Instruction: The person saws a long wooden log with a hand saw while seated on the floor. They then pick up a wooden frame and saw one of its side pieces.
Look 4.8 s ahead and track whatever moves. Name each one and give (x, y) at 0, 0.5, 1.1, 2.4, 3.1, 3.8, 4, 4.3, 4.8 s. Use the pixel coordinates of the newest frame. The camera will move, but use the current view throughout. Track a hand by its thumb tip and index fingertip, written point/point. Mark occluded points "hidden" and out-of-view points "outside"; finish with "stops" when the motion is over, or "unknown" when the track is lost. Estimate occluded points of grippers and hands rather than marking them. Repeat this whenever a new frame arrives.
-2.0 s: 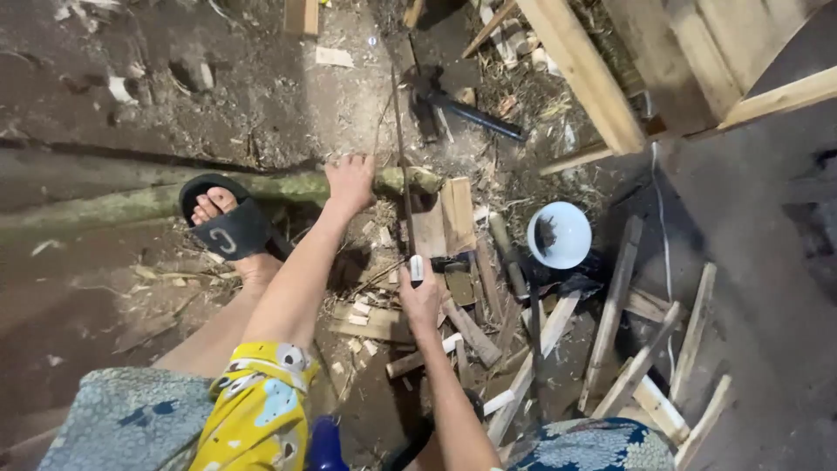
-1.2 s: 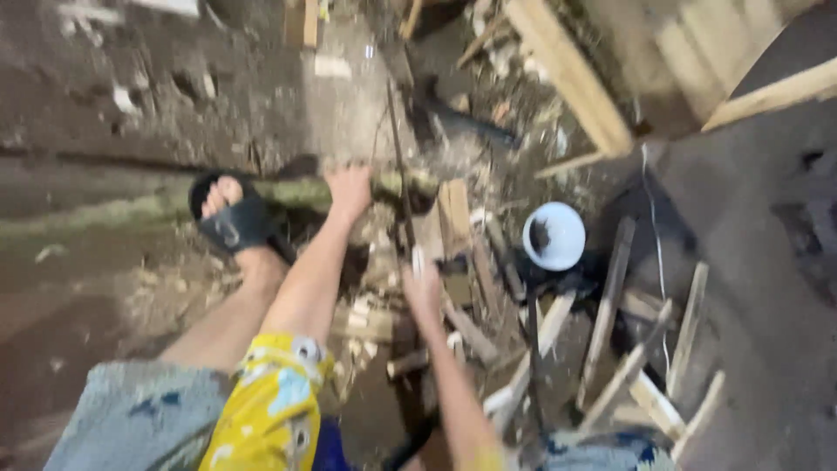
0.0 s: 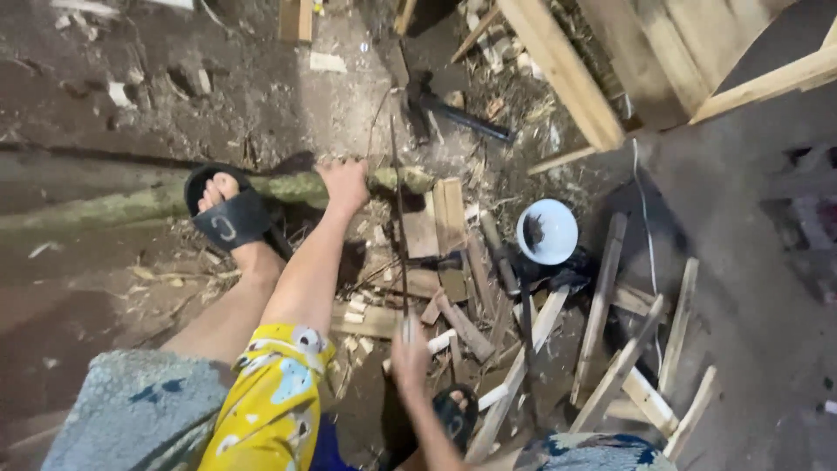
hand saw with thin metal frame: (400, 235) (403, 237) (406, 240) (414, 227) (409, 238) (414, 225) (415, 220) (409, 221) (407, 228)
long log with greenish bark: (272, 188) (272, 189) (273, 194) (291, 200) (291, 189) stops
left hand: (357, 183)/(360, 173) (357, 175)/(364, 176) (359, 185)/(366, 179) (366, 227)/(365, 179) (353, 214)/(359, 176) (353, 246)/(345, 211) (356, 272)/(348, 237) (366, 253)/(359, 213) (371, 208)/(381, 163)
right hand: (397, 324)/(411, 309) (398, 323)/(404, 306) (399, 331)/(412, 313) (415, 317)/(425, 304) (406, 310)/(412, 300) (410, 306)/(418, 296) (410, 302)/(422, 290) (404, 308)/(414, 296) (397, 316)/(407, 306)

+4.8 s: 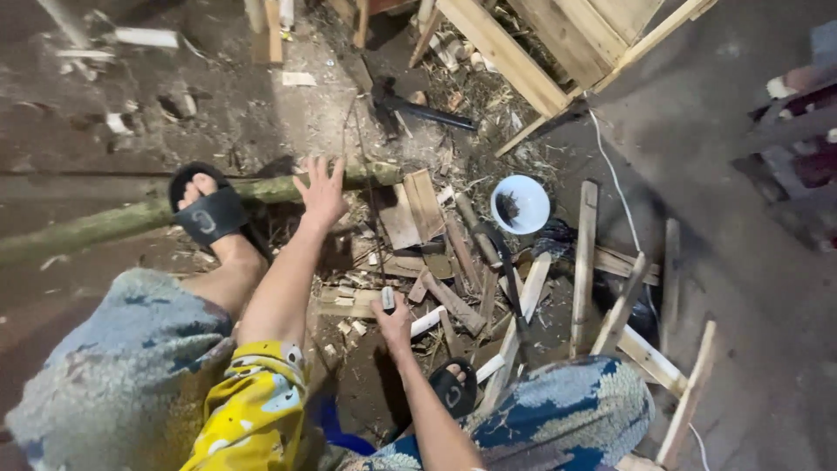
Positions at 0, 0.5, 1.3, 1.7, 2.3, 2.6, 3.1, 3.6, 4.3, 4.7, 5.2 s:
hand saw with thin metal frame: (374, 220) (373, 230) (373, 230) (375, 228) (373, 226) (371, 192) (371, 199) (382, 239) (373, 190) (372, 195) (382, 240)
left hand: (338, 205)/(341, 162) (336, 200)/(337, 169) (335, 203)/(334, 172) (333, 195)/(335, 173) (338, 201)/(335, 176) (334, 198)/(334, 178) (339, 203)/(336, 177) (341, 199)/(336, 173) (343, 210)/(340, 190) stops
right hand: (372, 304)/(383, 296) (420, 257)/(412, 261) (415, 257)/(420, 256) (369, 310)/(381, 289) (374, 309)/(386, 299) (374, 263)/(380, 256) (371, 269)/(373, 260) (383, 331)/(397, 315) (373, 266)/(384, 254) (372, 263)/(375, 252) (385, 329)/(398, 309)

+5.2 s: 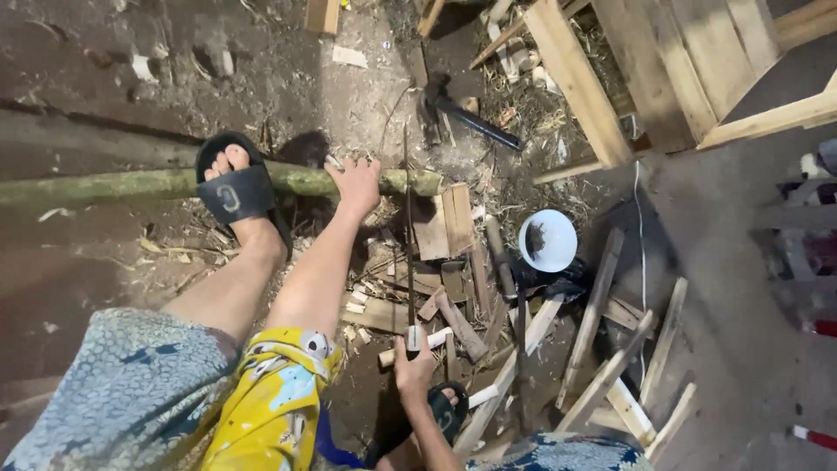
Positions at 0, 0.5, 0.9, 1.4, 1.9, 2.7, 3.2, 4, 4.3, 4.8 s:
hand saw with thin metal frame: (409, 246) (408, 243) (405, 177) (406, 189) (408, 199) (411, 209) (411, 204) (409, 224) (407, 230) (409, 242)
long log with greenish bark: (281, 179) (278, 179) (276, 180) (278, 184) (281, 183) (284, 177) (283, 179) (282, 179) (283, 178) (306, 204)
left hand: (366, 185)/(371, 172) (366, 185)/(369, 172) (363, 176)/(370, 177) (365, 179)/(367, 179) (371, 197)/(369, 181) (367, 198)/(369, 184) (371, 200)/(367, 179) (370, 196)/(368, 177) (360, 187)/(365, 161) (345, 226)/(354, 183)
right hand: (398, 343)/(414, 323) (400, 341)/(418, 313) (394, 258)/(401, 255) (396, 273)/(410, 259) (397, 279)/(408, 266) (401, 290)/(411, 275) (397, 283)/(410, 272) (398, 312)/(409, 298) (395, 318)/(405, 310) (397, 327)/(417, 295)

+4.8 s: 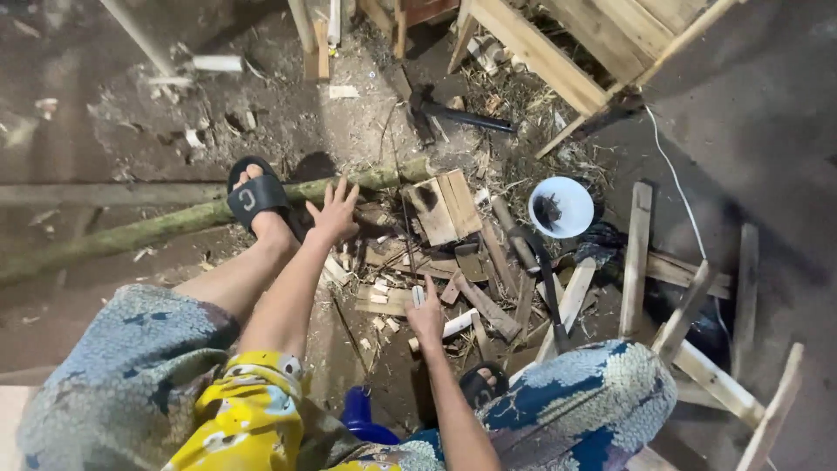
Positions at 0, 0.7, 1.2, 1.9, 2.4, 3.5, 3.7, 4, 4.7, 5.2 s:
hand saw with thin metal frame: (407, 228) (407, 221) (421, 222) (412, 224) (405, 196) (412, 224) (407, 195) stops
left hand: (352, 226)/(354, 188) (377, 288)/(374, 264) (408, 250)/(394, 221) (383, 200)/(383, 161) (387, 203)/(378, 177) (375, 191)/(377, 181) (378, 189)/(378, 180) (383, 195)/(377, 174) (373, 182)/(378, 182) (371, 182)/(380, 187)
right hand: (405, 303)/(422, 274) (405, 300)/(420, 278) (425, 303)/(437, 284) (425, 295)/(437, 282) (416, 261)/(418, 252) (415, 306)/(424, 295) (412, 266)/(418, 260) (407, 268)/(424, 252) (407, 267)/(418, 251) (411, 263)/(419, 245)

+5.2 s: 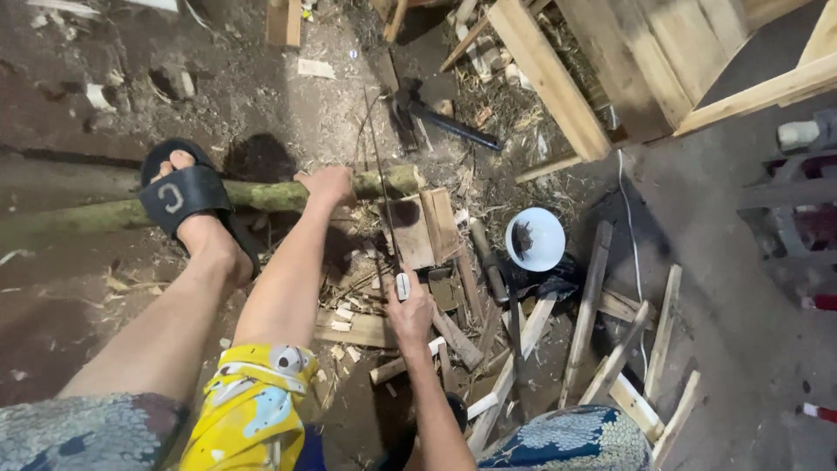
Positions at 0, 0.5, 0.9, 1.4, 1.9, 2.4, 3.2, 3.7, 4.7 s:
hand saw with thin metal frame: (387, 204) (392, 194) (400, 222) (393, 207) (390, 191) (396, 223) (396, 235) (385, 228) (380, 179)
left hand: (341, 183)/(350, 188) (357, 185)/(345, 174) (359, 189)/(350, 173) (355, 198)/(346, 178) (349, 200)/(346, 192) (350, 195)/(348, 181) (342, 196)/(358, 182) (342, 192)/(348, 164) (347, 214)/(343, 177)
right hand: (386, 287)/(395, 265) (395, 276)/(410, 273) (407, 313)/(417, 293) (396, 296)/(402, 289) (396, 275)/(407, 265) (400, 315)/(409, 292) (395, 330)/(411, 299) (390, 326)/(413, 291) (381, 258)/(391, 247)

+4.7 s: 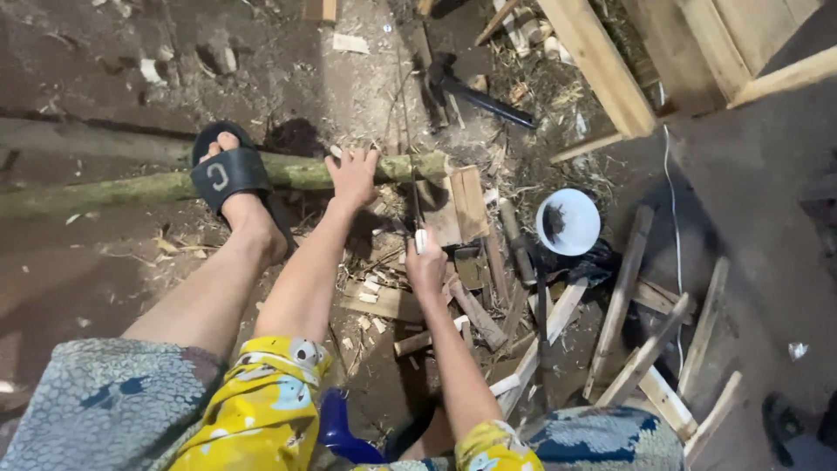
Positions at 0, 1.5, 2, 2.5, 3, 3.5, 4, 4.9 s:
hand saw with thin metal frame: (411, 160) (422, 193) (423, 243) (423, 211) (422, 233) (417, 228) (414, 148) (413, 150)
right hand: (408, 240)/(418, 229) (419, 278)/(429, 267) (428, 351)/(444, 314) (434, 307)/(440, 264) (431, 324)/(435, 287) (425, 322)/(433, 294) (412, 234)/(423, 201) (410, 226)/(417, 220)

